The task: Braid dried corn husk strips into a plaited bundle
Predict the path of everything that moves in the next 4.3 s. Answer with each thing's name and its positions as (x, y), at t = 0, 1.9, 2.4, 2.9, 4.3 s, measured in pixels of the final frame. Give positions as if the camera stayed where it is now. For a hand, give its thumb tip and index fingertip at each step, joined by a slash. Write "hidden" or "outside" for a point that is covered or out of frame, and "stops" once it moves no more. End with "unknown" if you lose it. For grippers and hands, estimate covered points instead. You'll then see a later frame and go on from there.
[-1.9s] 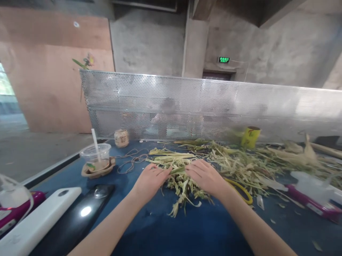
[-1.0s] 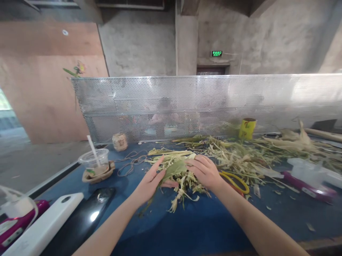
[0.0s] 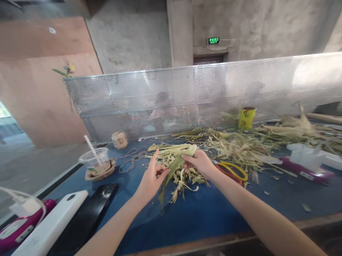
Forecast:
long green corn husk leaf: (175, 164) (186, 123) (174, 131) (165, 137) hidden
small pale corn husk piece: hidden (151, 147) (151, 147) (151, 149) (145, 140)
left hand: (169, 167)/(157, 148) (164, 170)/(166, 161) (164, 171)/(167, 162) (156, 171)/(159, 169) (150, 157)/(129, 144)
right hand: (181, 156)/(183, 159) (207, 124)/(206, 126) (159, 134)/(160, 132) (149, 149)/(149, 148) (148, 143)/(150, 144)

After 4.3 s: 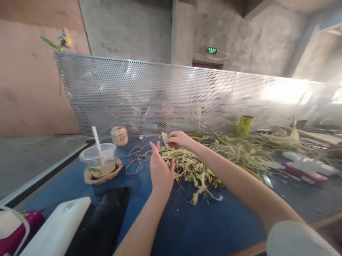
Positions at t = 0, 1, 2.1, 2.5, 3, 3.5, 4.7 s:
small pale corn husk piece: (165, 138) (195, 155) (190, 156) (190, 156) (190, 160) (189, 162) (206, 179)
left hand: (172, 157)/(153, 141) (186, 165)/(183, 151) (191, 164)/(167, 144) (190, 162)/(167, 143) (190, 161)/(166, 142) (188, 159)/(161, 145) (200, 174)/(177, 143)
right hand: (166, 142)/(169, 142) (197, 150)/(198, 154) (189, 162)/(191, 161) (190, 161)/(192, 161) (186, 170)/(189, 166) (192, 165)/(193, 163) (205, 174)/(207, 173)

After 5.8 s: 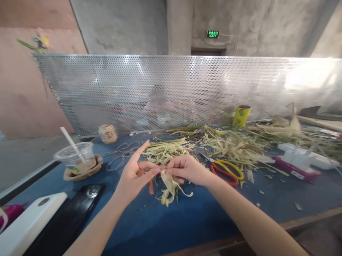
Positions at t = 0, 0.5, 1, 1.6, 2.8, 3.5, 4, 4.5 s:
small pale corn husk piece: (167, 180) (168, 183) (167, 181) (167, 183) (166, 184) (166, 185) (166, 187) (164, 183)
left hand: (159, 167)/(145, 142) (163, 173)/(153, 145) (160, 174)/(164, 154) (161, 176)/(154, 146) (163, 176)/(157, 147) (162, 176)/(159, 149) (167, 180)/(158, 153) (165, 172)/(151, 146)
right hand: (166, 173)/(169, 177) (168, 174)/(167, 180) (165, 171)/(170, 180) (168, 172)/(170, 179) (168, 177)/(167, 181) (166, 179)/(170, 182) (165, 184)/(171, 184) (166, 175)/(169, 181)

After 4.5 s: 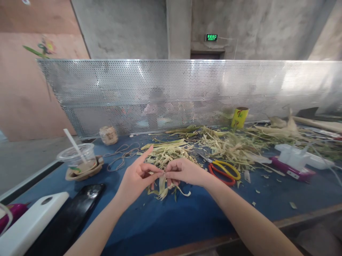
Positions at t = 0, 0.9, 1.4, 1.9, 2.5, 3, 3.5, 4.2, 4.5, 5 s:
small pale corn husk piece: (162, 182) (164, 183) (164, 178) (166, 176) (163, 172) (165, 172) (163, 173) (167, 168) (167, 168) (177, 170)
left hand: (163, 171)/(151, 147) (165, 175)/(155, 149) (162, 172)/(153, 146) (165, 176)/(157, 151) (160, 172)/(154, 146) (163, 172)/(152, 145) (162, 174)/(153, 145) (165, 172)/(162, 150) (163, 170)/(162, 148) (179, 173)/(167, 147)
right hand: (164, 175)/(167, 180) (163, 181)/(166, 180) (165, 174)/(168, 179) (168, 177)/(170, 177) (164, 171)/(166, 177) (165, 171)/(169, 179) (164, 175)/(167, 175) (172, 170)/(172, 170) (172, 169)/(172, 169) (221, 166)/(223, 163)

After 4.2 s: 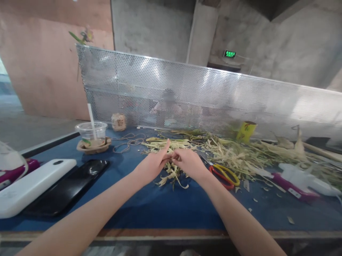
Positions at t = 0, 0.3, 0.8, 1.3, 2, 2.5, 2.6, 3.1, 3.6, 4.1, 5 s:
small pale corn husk piece: (170, 156) (170, 157) (180, 159) (184, 164) (204, 143) (217, 144) (218, 144) (228, 153) (226, 147) (226, 150) (229, 149)
scissors with red and yellow handles: (221, 174) (221, 174) (221, 174) (217, 172) (253, 191) (253, 205) (253, 205) (253, 198) (259, 180) (252, 185) (266, 189)
left hand: (168, 159)/(169, 140) (167, 157)/(169, 138) (182, 160)/(174, 138) (188, 165)/(180, 137) (203, 142)/(195, 136) (217, 144)/(207, 134) (218, 145)/(207, 134) (231, 152)/(213, 138) (230, 148)/(213, 128) (225, 152)/(212, 130) (233, 149)/(212, 135)
right hand: (175, 160)/(174, 160) (175, 159)/(175, 159) (221, 168)/(223, 166) (215, 170)/(216, 165) (253, 191)/(244, 195) (246, 200)/(242, 209) (246, 200)/(242, 209) (245, 190)/(241, 202) (243, 170)/(251, 178) (238, 181)/(246, 187) (254, 188)/(262, 190)

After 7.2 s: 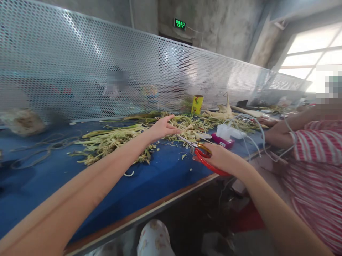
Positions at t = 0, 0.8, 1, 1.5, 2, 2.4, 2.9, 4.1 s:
small pale corn husk piece: (181, 131) (181, 129) (182, 131) (183, 132) (173, 129) (154, 137) hidden hidden
scissors with red and yellow handles: (202, 151) (205, 151) (204, 151) (205, 150) (202, 152) (189, 157) stops
left hand: (182, 133)/(174, 115) (182, 131)/(173, 114) (182, 132)/(174, 116) (182, 133)/(176, 116) (174, 130)/(165, 115) (150, 138)/(142, 120) (110, 153)/(91, 115) (106, 157)/(118, 136)
right hand: (195, 158)/(203, 156) (198, 159)/(204, 155) (197, 159)/(204, 155) (198, 156)/(202, 155) (197, 155)/(204, 155) (180, 145)/(184, 146) (110, 149)/(107, 154) (123, 158)/(121, 161)

